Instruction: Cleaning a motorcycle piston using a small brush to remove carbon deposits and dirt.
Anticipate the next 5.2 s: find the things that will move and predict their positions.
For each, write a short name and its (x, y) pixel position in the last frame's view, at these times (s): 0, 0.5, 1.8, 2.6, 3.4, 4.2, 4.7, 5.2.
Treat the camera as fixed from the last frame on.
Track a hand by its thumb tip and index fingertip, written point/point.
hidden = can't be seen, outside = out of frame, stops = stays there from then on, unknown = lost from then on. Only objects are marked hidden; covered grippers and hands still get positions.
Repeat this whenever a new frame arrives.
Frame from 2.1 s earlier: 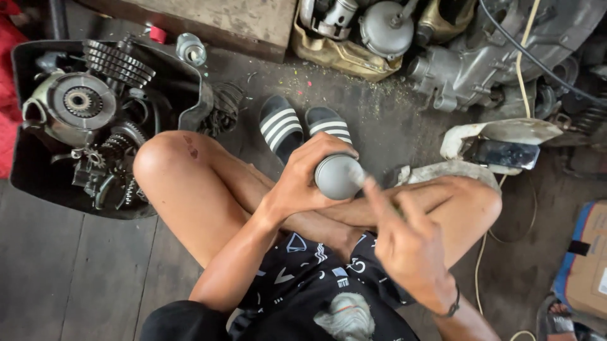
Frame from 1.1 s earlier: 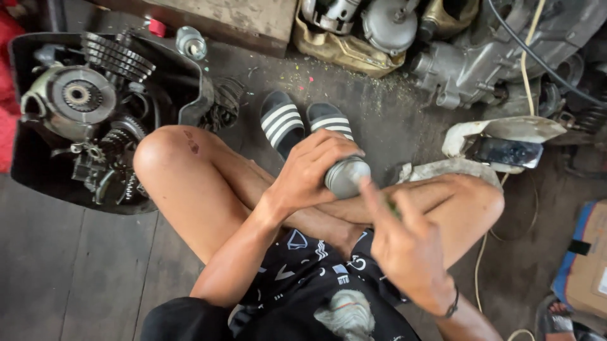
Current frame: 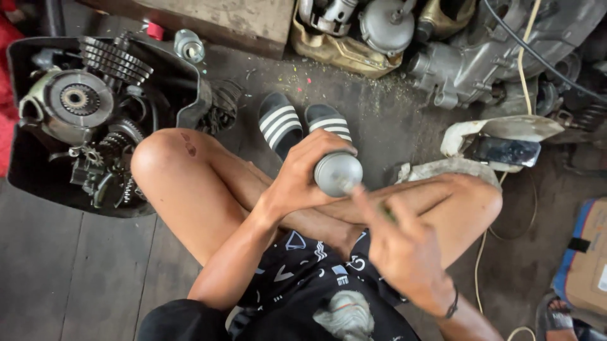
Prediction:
grey metal piston: (338, 174) (340, 182) (352, 183) (353, 180) (320, 196) (300, 212) (308, 214) (305, 218)
green and white toothbrush: (385, 209) (392, 204) (409, 180) (404, 177) (375, 176) (365, 174) (375, 178) (383, 179)
left hand: (350, 189)/(352, 153) (350, 193)/(356, 162) (374, 194)/(366, 157) (372, 192)/(366, 157) (329, 208)/(324, 169) (313, 215)/(299, 188) (320, 218)/(308, 189) (318, 216)/(308, 190)
right hand: (379, 222)/(356, 188) (386, 217)/(361, 183) (393, 176)/(398, 176) (362, 178)/(398, 177) (342, 190)/(363, 175) (327, 196)/(349, 176) (333, 203)/(356, 184) (334, 206)/(357, 193)

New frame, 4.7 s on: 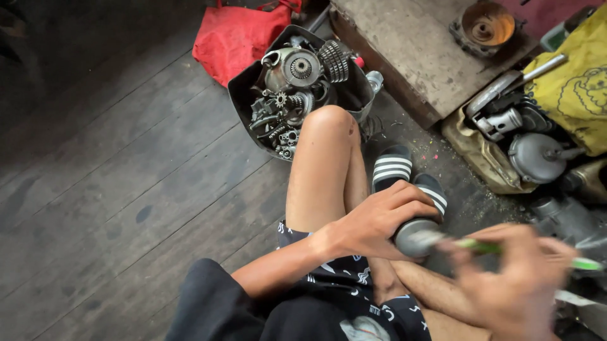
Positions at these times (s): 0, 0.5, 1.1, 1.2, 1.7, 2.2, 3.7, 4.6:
grey metal piston: (417, 238) (414, 238) (420, 238) (420, 237) (419, 238) (422, 237) (442, 231) (437, 218)
green and white toothbrush: (495, 249) (506, 252) (489, 261) (492, 255) (490, 253) (504, 253) (554, 254) (483, 240)
left hand: (420, 250)/(437, 216) (421, 247)/(437, 216) (423, 253)/(440, 213) (424, 250)/(442, 215) (424, 250)/(443, 217) (430, 253)/(448, 218) (443, 258)/(475, 220) (439, 245)/(458, 209)
right hand: (439, 246)/(472, 244) (442, 247)/(473, 248) (454, 250)/(481, 247) (444, 251)/(470, 249) (426, 250)/(463, 244) (434, 249)/(472, 245) (467, 241)/(520, 246) (438, 231)/(473, 229)

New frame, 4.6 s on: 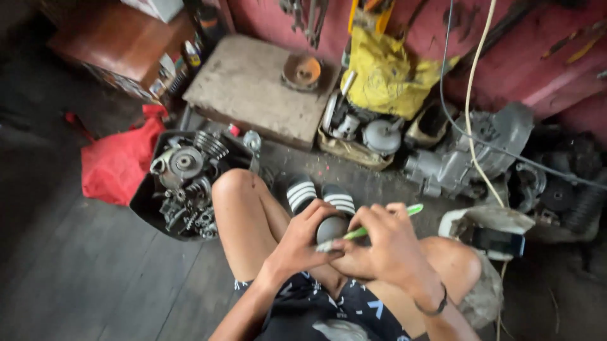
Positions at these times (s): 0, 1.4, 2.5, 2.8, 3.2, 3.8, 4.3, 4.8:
grey metal piston: (332, 231) (435, 219) (386, 133) (361, 136) (354, 136) (350, 132) (349, 135) (335, 135)
green and white toothbrush: (368, 229) (463, 242) (404, 137) (372, 127) (367, 126) (357, 126) (363, 131) (365, 192)
grey metal piston with dark rings: (346, 127) (363, 133) (309, 125) (276, 170) (286, 171) (299, 173) (301, 175) (306, 197)
left hand: (345, 250)/(340, 217) (367, 140)/(357, 122) (316, 122)/(303, 121) (279, 159)/(267, 163) (304, 173)/(292, 166) (321, 185)/(307, 172) (324, 187)/(309, 168) (333, 211)/(316, 184)
right hand: (338, 240)/(358, 226) (439, 231)/(458, 225) (385, 135)/(400, 131) (362, 131)/(374, 126) (357, 130)/(369, 129) (348, 128)/(360, 123) (352, 136)/(365, 130) (362, 177)/(356, 195)

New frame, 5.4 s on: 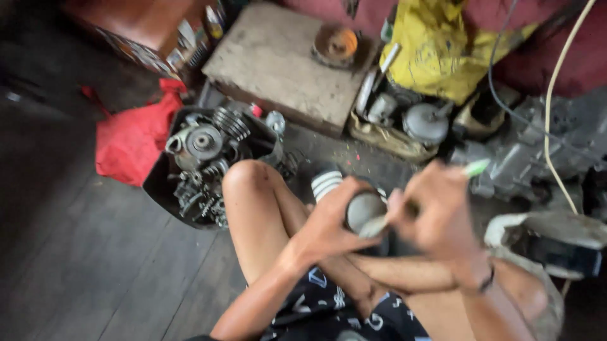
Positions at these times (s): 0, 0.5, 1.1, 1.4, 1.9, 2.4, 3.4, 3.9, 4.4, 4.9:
green and white toothbrush: (417, 202) (420, 212) (414, 228) (438, 208) (423, 219) (424, 220) (408, 218) (407, 226) (402, 231) (403, 228)
grey metal piston with dark rings: (366, 214) (364, 229) (364, 238) (366, 240) (365, 237) (369, 239) (368, 245) (375, 250) (366, 241) (363, 242)
left hand: (384, 236)/(374, 189) (380, 249)/(373, 201) (371, 253)/(377, 214) (382, 260)/(377, 217) (381, 256)/(378, 216) (382, 257)/(379, 218) (381, 270)/(380, 223) (385, 271)/(382, 237) (380, 266)/(379, 222) (381, 264)/(374, 224)
right hand: (393, 183)/(411, 200) (399, 198)/(411, 211) (385, 224)/(394, 233) (401, 205)/(410, 215) (393, 219)/(403, 226) (395, 215)/(408, 225) (382, 205)/(393, 216) (380, 226)/(390, 226) (379, 229)/(384, 229) (380, 233)/(387, 234)

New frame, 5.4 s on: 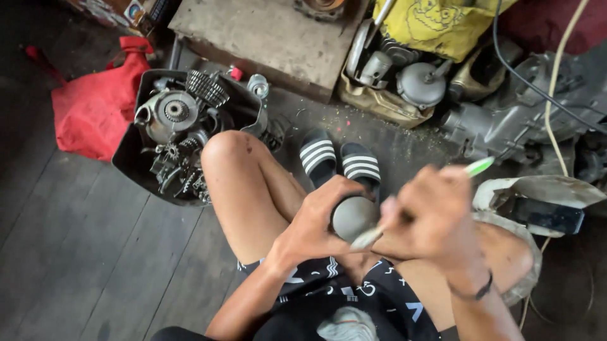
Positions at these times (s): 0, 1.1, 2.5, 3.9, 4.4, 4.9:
green and white toothbrush: (417, 206) (427, 198) (430, 189) (422, 226) stops
grey metal piston with dark rings: (355, 219) (343, 217) (361, 225) (371, 215) (372, 217) (363, 216)
right hand: (393, 186)/(411, 212) (400, 185)/(413, 202) (401, 171)/(418, 194) (391, 250)/(384, 192) (393, 248)/(387, 193) (387, 254)/(388, 197)

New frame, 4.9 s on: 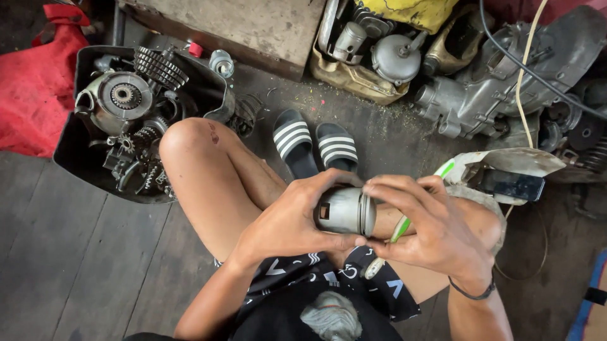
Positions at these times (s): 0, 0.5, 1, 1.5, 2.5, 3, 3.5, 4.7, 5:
green and white toothbrush: (406, 222) (412, 224) (414, 223) (404, 227) (398, 212) (418, 198) (429, 191) (419, 187) (426, 179)
grey metal piston with dark rings: (345, 211) (346, 218) (345, 225) (345, 221) (355, 215) (355, 219) (354, 217) (341, 214) (341, 208)
left hand: (356, 246)/(358, 188) (358, 253)/(363, 192) (360, 259)/(362, 201) (350, 234)/(362, 207) (362, 251)/(368, 202) (368, 257)/(368, 197) (369, 251)/(362, 197) (354, 237)/(354, 185) (352, 237)/(352, 181)
right hand: (369, 246)/(370, 189) (372, 245)/(374, 209) (369, 247)/(373, 218) (368, 246)/(364, 200) (385, 194)/(388, 202) (401, 178)/(413, 198) (404, 178)/(418, 199) (384, 178)/(398, 190) (390, 172)/(404, 190)

